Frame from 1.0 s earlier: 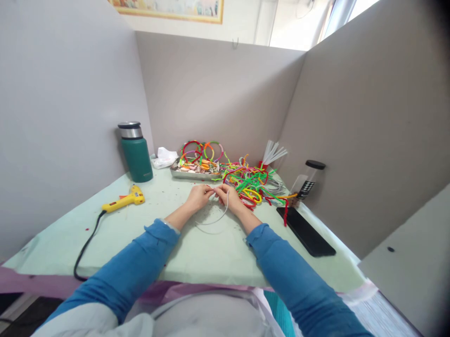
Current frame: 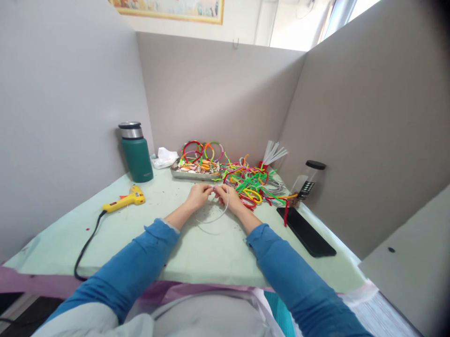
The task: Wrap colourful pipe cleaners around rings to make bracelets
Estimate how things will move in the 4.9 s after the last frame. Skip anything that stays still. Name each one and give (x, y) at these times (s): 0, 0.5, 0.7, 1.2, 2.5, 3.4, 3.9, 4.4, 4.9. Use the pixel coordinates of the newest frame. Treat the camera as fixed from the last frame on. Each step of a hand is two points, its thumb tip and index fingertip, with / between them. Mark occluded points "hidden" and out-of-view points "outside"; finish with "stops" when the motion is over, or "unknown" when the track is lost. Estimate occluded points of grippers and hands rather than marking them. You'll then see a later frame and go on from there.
left hand: (213, 189)/(214, 194) (215, 187)/(215, 192) (218, 188)/(217, 194) (217, 186)/(215, 191) (214, 192)/(212, 200) (212, 194)/(213, 199) (213, 195)/(210, 204) stops

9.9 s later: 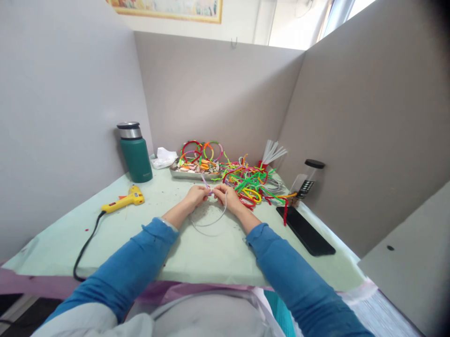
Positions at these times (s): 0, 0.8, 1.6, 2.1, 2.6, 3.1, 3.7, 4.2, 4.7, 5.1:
purple pipe cleaner: (207, 184) (211, 180) (211, 178) (212, 179) (214, 181) (216, 185) (211, 185) (214, 186) stops

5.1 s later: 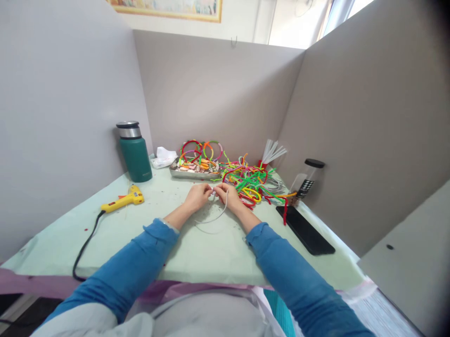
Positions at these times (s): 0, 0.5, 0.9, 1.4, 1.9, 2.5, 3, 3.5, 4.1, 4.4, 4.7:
purple pipe cleaner: (212, 188) (212, 188) (214, 185) (216, 186) (217, 186) (215, 184) (214, 182) (216, 183) (216, 179) (214, 180) (208, 181)

